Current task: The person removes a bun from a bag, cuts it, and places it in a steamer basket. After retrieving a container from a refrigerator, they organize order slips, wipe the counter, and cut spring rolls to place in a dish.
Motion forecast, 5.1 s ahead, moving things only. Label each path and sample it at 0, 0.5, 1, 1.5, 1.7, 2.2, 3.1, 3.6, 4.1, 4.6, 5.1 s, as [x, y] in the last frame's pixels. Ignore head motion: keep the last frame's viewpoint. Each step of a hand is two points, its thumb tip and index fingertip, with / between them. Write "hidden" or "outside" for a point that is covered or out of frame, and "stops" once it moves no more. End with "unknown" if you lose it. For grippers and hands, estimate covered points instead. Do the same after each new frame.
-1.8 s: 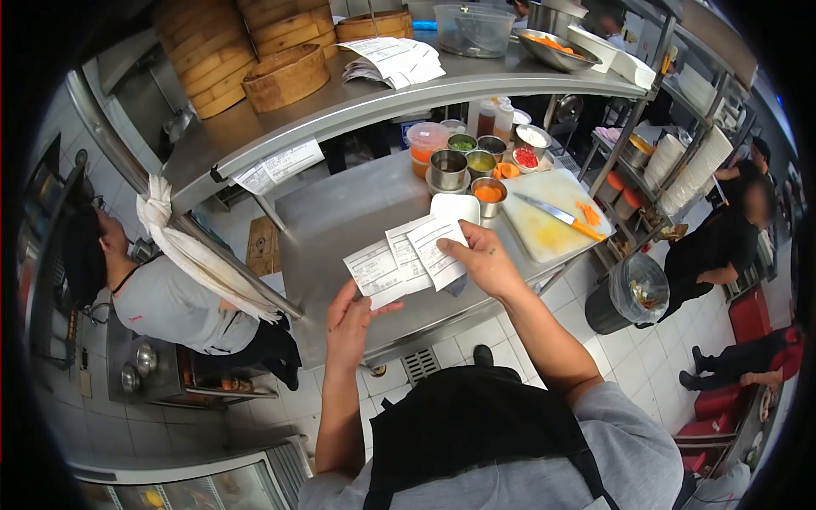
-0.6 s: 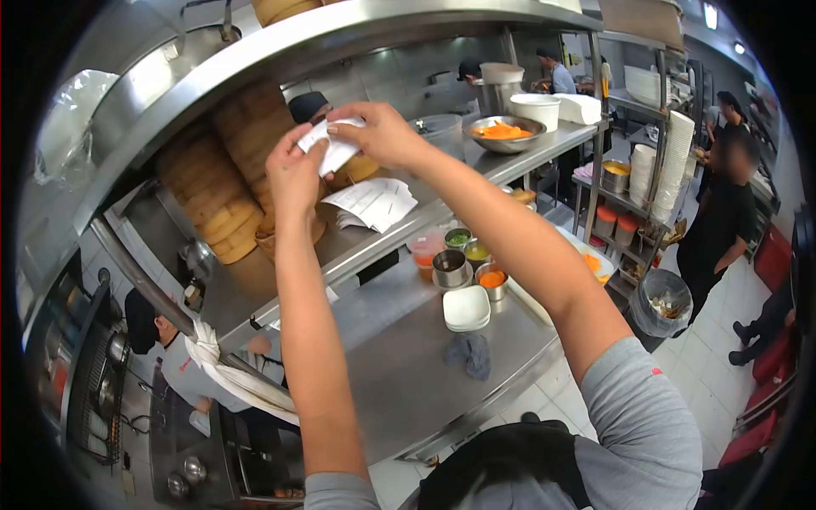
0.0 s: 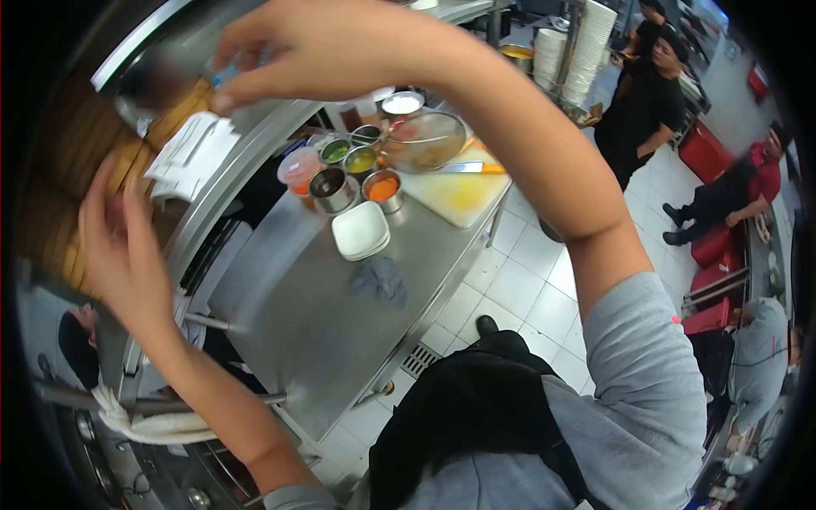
yellow-handled chef's knife: [469, 167] [477, 166] [501, 182] [546, 167] [540, 153] [475, 146] [464, 178] [460, 182] [459, 180] [449, 172] [452, 187]
fried spring rolls: hidden [450, 144] [447, 143] [449, 143] [450, 139] [456, 161] [455, 166] [455, 166] [455, 166] [450, 173] [453, 178]
left hand: [131, 176]/[119, 163] [444, 219]/[439, 209] [446, 159]/[441, 153] [450, 161]/[445, 147] [454, 153]/[441, 128] [457, 180]/[432, 153] [457, 129]/[453, 130] unknown
right hand: [223, 105]/[236, 63] [510, 181]/[503, 171] [534, 191]/[527, 181] [583, 185]/[575, 182] [576, 178]/[571, 178] [504, 161]/[506, 158] [477, 190]/[481, 186] [474, 193]/[476, 193] [476, 191]/[479, 189] [471, 193]/[475, 188] [465, 201]/[469, 199]

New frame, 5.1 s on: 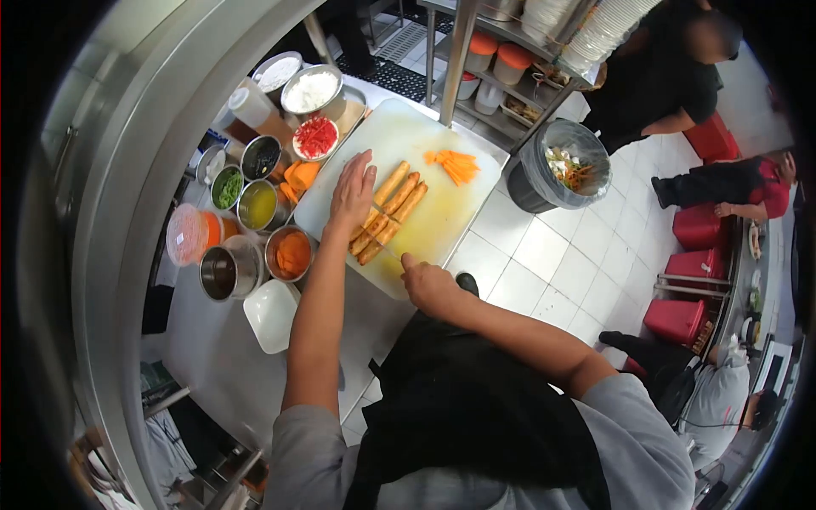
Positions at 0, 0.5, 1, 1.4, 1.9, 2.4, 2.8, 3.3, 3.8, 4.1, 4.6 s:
yellow-handled chef's knife: [386, 246] [385, 248] [442, 175] [422, 186] [430, 207] [425, 205] [416, 123] [416, 139] stops
fried spring rolls: [389, 213] [389, 213] [396, 201] [396, 206] [393, 213] [393, 213] [393, 213] [382, 218] [383, 219] [320, 277] [281, 319]
left hand: [370, 166]/[367, 148] [373, 173]/[362, 150] [413, 212]/[384, 164] [394, 195]/[361, 161] [414, 135]/[404, 119] [412, 127]/[399, 108] [371, 260]/[360, 234] [375, 272]/[362, 247] [370, 289]/[358, 273] [278, 345]/[261, 333] [277, 333]/[265, 325]
right hand: [405, 274]/[412, 267] [409, 275]/[409, 267] [471, 219]/[478, 208] [456, 228]/[461, 216] [450, 237]/[455, 228] [446, 228]/[450, 219] [460, 154]/[455, 135] [433, 179]/[418, 174] [429, 195]/[415, 185] [325, 292]/[303, 282] [292, 294]/[275, 292]

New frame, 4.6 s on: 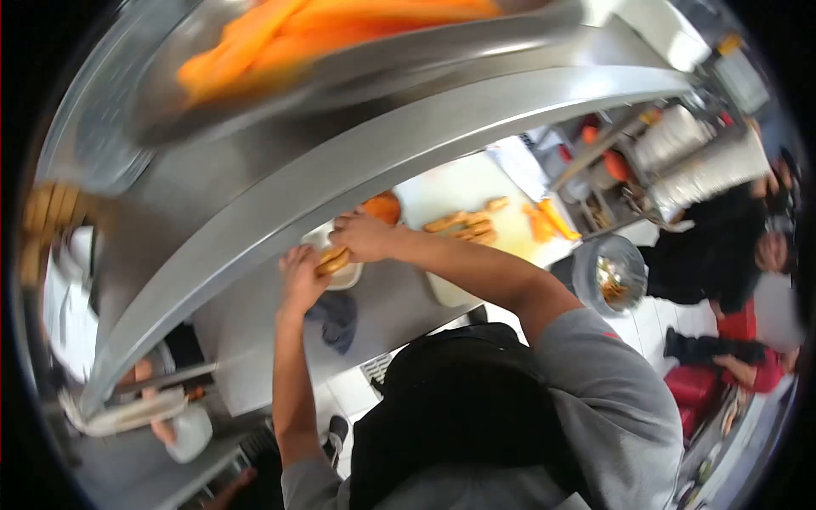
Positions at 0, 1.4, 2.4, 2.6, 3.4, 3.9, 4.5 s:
fried spring rolls: [333, 260] [336, 255] [446, 255] [357, 255] [332, 253] [344, 255] [331, 260]
left hand: [326, 269]/[321, 256] [322, 250]/[321, 239] [432, 271]/[431, 243] [351, 269]/[342, 240] [439, 243]/[429, 218] [355, 262]/[345, 246] [299, 262]/[292, 255]
right hand: [361, 245]/[347, 235] [360, 225]/[359, 219] [465, 262]/[453, 237] [382, 256]/[363, 232] [478, 223]/[471, 198] [415, 235]/[409, 217] [353, 238]/[353, 222]

